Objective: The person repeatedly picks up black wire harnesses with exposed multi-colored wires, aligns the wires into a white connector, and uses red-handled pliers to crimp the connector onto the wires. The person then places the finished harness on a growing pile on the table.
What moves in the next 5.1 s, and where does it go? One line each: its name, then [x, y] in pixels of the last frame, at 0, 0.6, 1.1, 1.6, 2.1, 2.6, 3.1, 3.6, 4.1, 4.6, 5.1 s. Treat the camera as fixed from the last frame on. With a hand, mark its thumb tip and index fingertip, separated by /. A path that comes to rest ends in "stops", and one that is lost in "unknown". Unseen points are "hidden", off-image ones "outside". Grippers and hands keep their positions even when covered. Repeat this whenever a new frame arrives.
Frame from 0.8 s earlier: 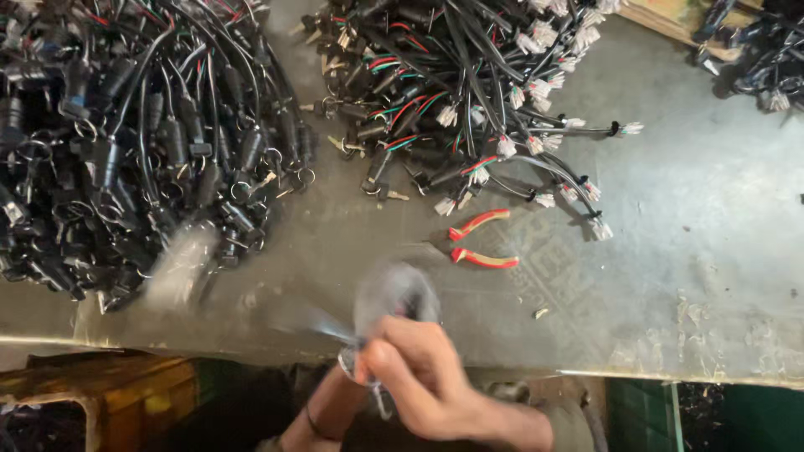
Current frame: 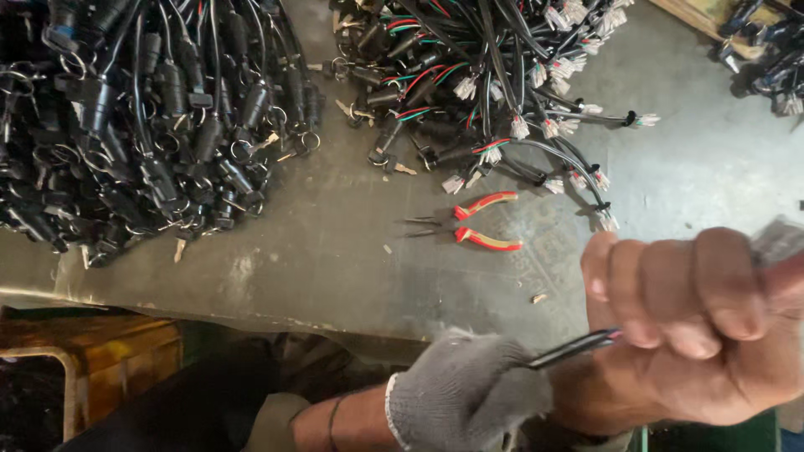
red-handled pliers: [467, 225] [467, 225] [467, 225] [467, 225] [467, 225] [467, 225] [467, 225] [504, 219] [471, 268] [462, 269] [469, 274]
black wire harness with white connector: [580, 345] [361, 223] [334, 252] [345, 299] [344, 287] [324, 229] [336, 153] [420, 156] [513, 175] [484, 169] [510, 179]
left hand: [534, 377]/[530, 384] [413, 245]/[416, 222] [444, 282]/[436, 256] [442, 283]/[446, 256] [434, 313]/[453, 282] [414, 287]/[425, 262] [415, 263]/[417, 224] [417, 261]/[434, 240] [428, 268]/[447, 243] [445, 294]/[423, 228] [446, 295]/[430, 241]
right hand: [777, 276]/[694, 335] [432, 274]/[451, 237] [450, 279]/[445, 253] [458, 281]/[438, 265] [435, 305]/[411, 289] [435, 289]/[417, 258] [425, 281]/[443, 230] [477, 241]/[484, 220] [445, 262]/[463, 247] [448, 280]/[461, 255] [452, 278]/[464, 255]

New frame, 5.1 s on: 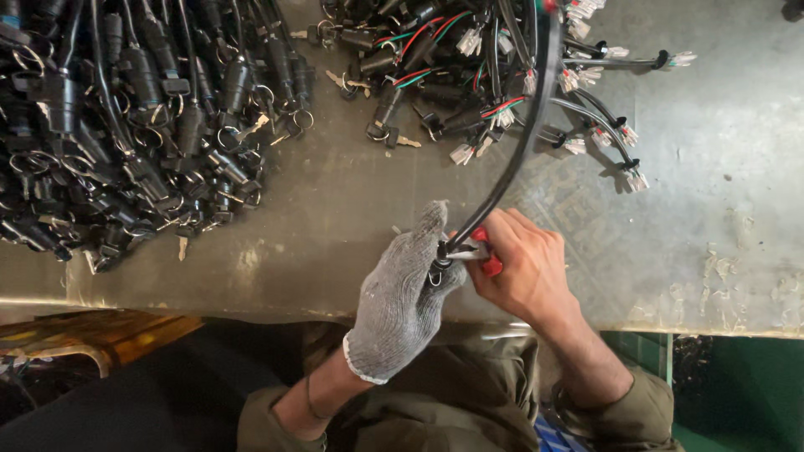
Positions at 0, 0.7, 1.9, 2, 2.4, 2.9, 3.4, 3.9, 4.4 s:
red-handled pliers: [484, 252] [491, 255] [490, 189] stops
black wire harness with white connector: [525, 144] [554, 143] hidden hidden hidden hidden hidden hidden hidden
black wire harness with white connector: [554, 102] [554, 102] [554, 102] [551, 90] [521, 176] [475, 272] [453, 202] [567, 230] [384, 216]
left hand: [461, 277]/[439, 222] [442, 272]/[439, 218] [233, 102]/[178, 53] [299, 119]/[253, 61] [483, 245]/[477, 209] [452, 252]/[461, 236] [448, 262]/[453, 224] [466, 299]/[472, 286] [422, 233]/[422, 209]
right hand: [465, 255]/[477, 230] [480, 261]/[493, 244] [525, 131]/[529, 92] [529, 105]/[527, 82] [537, 198]/[543, 192] [446, 306]/[444, 270] [496, 267]/[491, 246] [698, 133]/[687, 113] [450, 243]/[478, 210]

